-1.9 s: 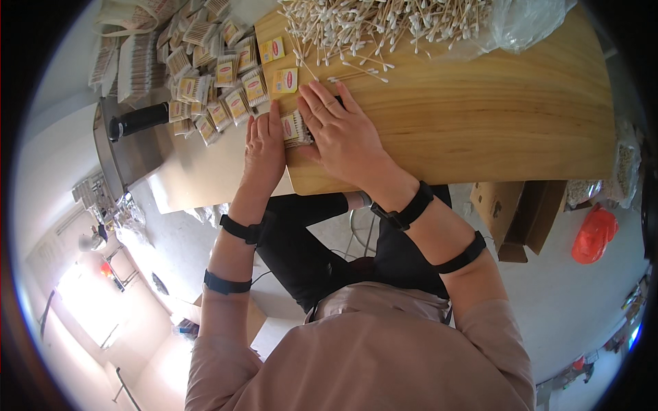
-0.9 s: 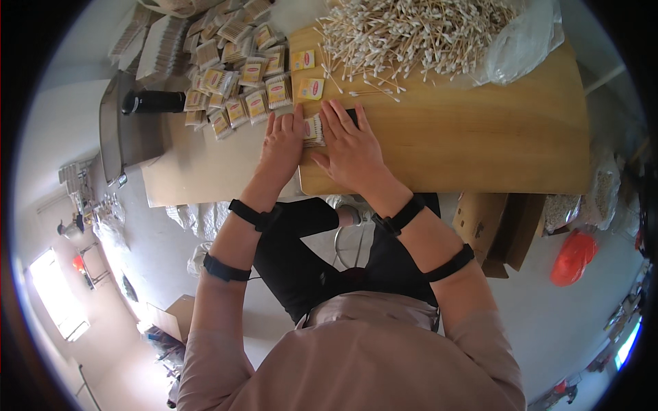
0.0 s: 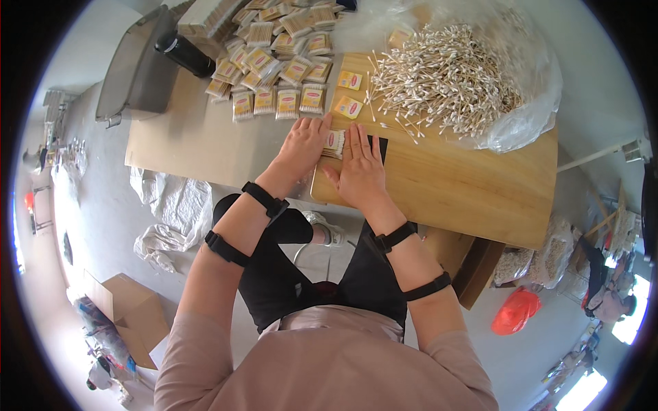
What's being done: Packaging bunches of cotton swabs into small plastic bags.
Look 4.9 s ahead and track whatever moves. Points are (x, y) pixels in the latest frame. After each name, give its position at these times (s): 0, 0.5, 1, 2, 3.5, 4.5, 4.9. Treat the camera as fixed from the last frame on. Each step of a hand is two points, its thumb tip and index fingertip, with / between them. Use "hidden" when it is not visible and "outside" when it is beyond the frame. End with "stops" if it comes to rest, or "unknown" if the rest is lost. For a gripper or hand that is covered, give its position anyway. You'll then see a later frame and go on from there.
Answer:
small clear bag of cotton swabs: (331, 143) (327, 143) (327, 142) (332, 199) (349, 266) (357, 267) (360, 264)
left hand: (319, 139)/(328, 113) (314, 142)/(331, 109) (313, 143)/(325, 113) (344, 213)/(347, 182) (365, 283)/(371, 268) (369, 287)/(378, 269) (368, 293)/(388, 267)
right hand: (327, 167)/(351, 132) (321, 168)/(345, 132) (319, 165)/(343, 131) (334, 218)/(335, 191) (354, 273)/(362, 269) (363, 272)/(378, 270) (382, 265)/(390, 257)

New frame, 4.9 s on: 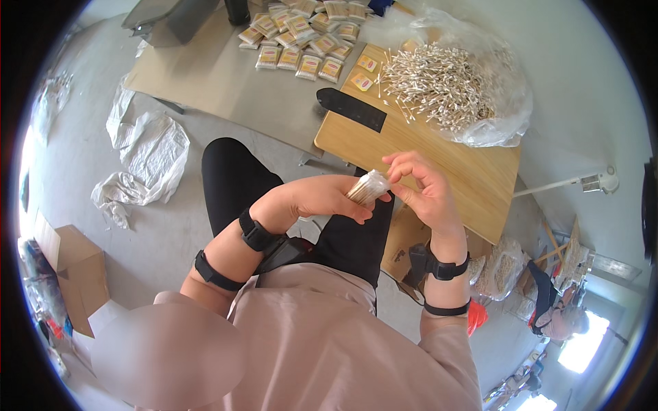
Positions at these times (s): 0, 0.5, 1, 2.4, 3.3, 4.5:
small clear bag of cotton swabs: (367, 189) (362, 186) (360, 174) (363, 170) (358, 136) (372, 164)
left hand: (370, 219)/(386, 203) (366, 220)/(385, 203) (367, 206)/(383, 191) (370, 192)/(376, 181) (361, 124)/(366, 129) (370, 178)/(361, 170)
right hand: (391, 185)/(398, 180) (390, 184)/(399, 181) (376, 168)/(377, 164) (376, 155)/(372, 159) (363, 129)/(365, 135) (390, 149)/(389, 153)

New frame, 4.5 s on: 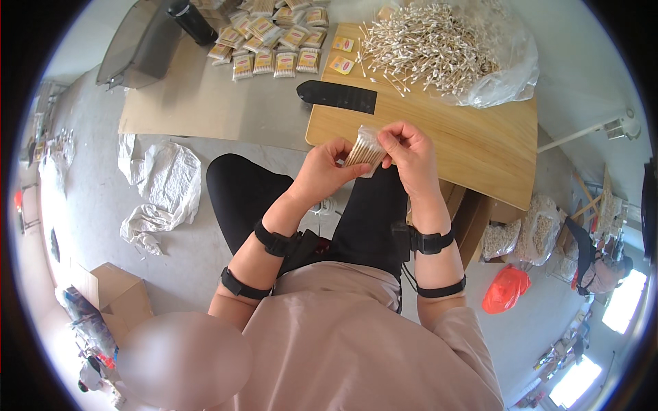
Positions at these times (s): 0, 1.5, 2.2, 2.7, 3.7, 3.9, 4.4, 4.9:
small clear bag of cotton swabs: (365, 152) (367, 170) (364, 158) (360, 143) (360, 132) (360, 134) (358, 137) (357, 142)
left hand: (367, 167)/(358, 160) (359, 159)/(362, 157) (368, 183)/(369, 157) (362, 141)/(364, 134) (349, 123)/(349, 128) (350, 126)/(347, 129) (356, 132)/(352, 131) (354, 134)/(350, 135)
right hand: (379, 133)/(381, 137) (368, 145)/(368, 145) (377, 141)/(377, 141) (372, 137)/(372, 133) (370, 129)/(373, 134) (370, 131)/(375, 135) (359, 133)/(362, 137) (363, 136)/(364, 141)

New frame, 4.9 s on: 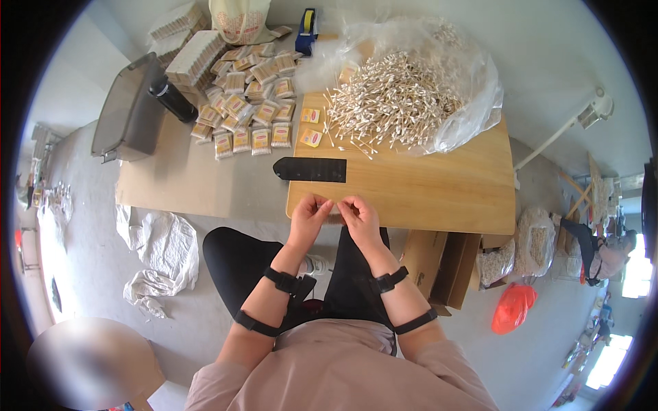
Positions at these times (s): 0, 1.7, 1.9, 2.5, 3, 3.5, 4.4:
small clear bag of cotton swabs: (334, 211) (333, 258) (334, 258) (330, 252) (339, 240) (326, 203) (327, 213)
left hand: (330, 203)/(327, 204) (327, 238)/(323, 245) (324, 237)/(320, 243) (337, 251)/(332, 246) (324, 237)/(319, 234) (323, 196)/(325, 195) (318, 200)/(322, 202)
right hand: (339, 204)/(340, 208) (349, 246)/(352, 244) (351, 245)/(357, 246) (343, 246)/(348, 244) (355, 233)/(357, 235) (329, 196)/(330, 200) (334, 199)/(334, 201)

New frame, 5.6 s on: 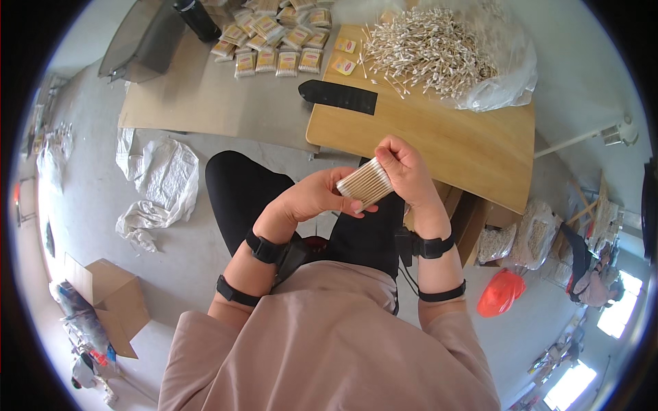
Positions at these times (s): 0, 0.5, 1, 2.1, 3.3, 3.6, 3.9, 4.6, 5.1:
small clear bag of cotton swabs: (366, 184) (362, 169) (337, 172) (357, 172) (374, 164) stops
left hand: (363, 205)/(374, 184) (351, 155)/(359, 155) (323, 144)/(337, 155) (357, 164)/(354, 160) (352, 161)/(351, 152) (352, 161)/(351, 155) (349, 157)/(347, 146) (345, 155)/(344, 147) (350, 158)/(349, 150)
right hand: (376, 149)/(379, 161) (384, 143)/(384, 161) (347, 148)/(349, 165) (371, 145)/(374, 151) (398, 141)/(398, 147) (399, 141)/(399, 147) (403, 140)/(403, 144) stops

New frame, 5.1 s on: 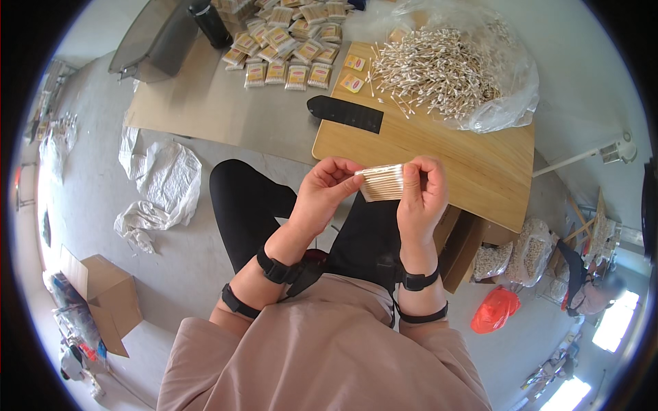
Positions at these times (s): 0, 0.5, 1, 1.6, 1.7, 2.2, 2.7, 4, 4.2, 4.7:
small clear bag of cotton swabs: (381, 183) (368, 173) (363, 169) (365, 154) (364, 155) (363, 160) (363, 162) (359, 203) (359, 199) (361, 184)
left hand: (356, 176)/(355, 167) (358, 178)/(357, 170) (361, 161)/(365, 158) (356, 146)/(357, 145) (357, 148)/(356, 148) (362, 153)/(356, 153) (355, 150)/(358, 154) (352, 198)/(342, 198) (351, 194)/(342, 194) (353, 179)/(349, 180)
right hand: (406, 164)/(409, 169) (392, 156)/(393, 159) (369, 161)/(375, 160) (373, 154)/(377, 156) (372, 155)/(377, 158) (371, 153)/(375, 157) (374, 156)/(374, 159) (372, 201)/(378, 202) (374, 200)/(379, 201) (368, 184)/(373, 185)

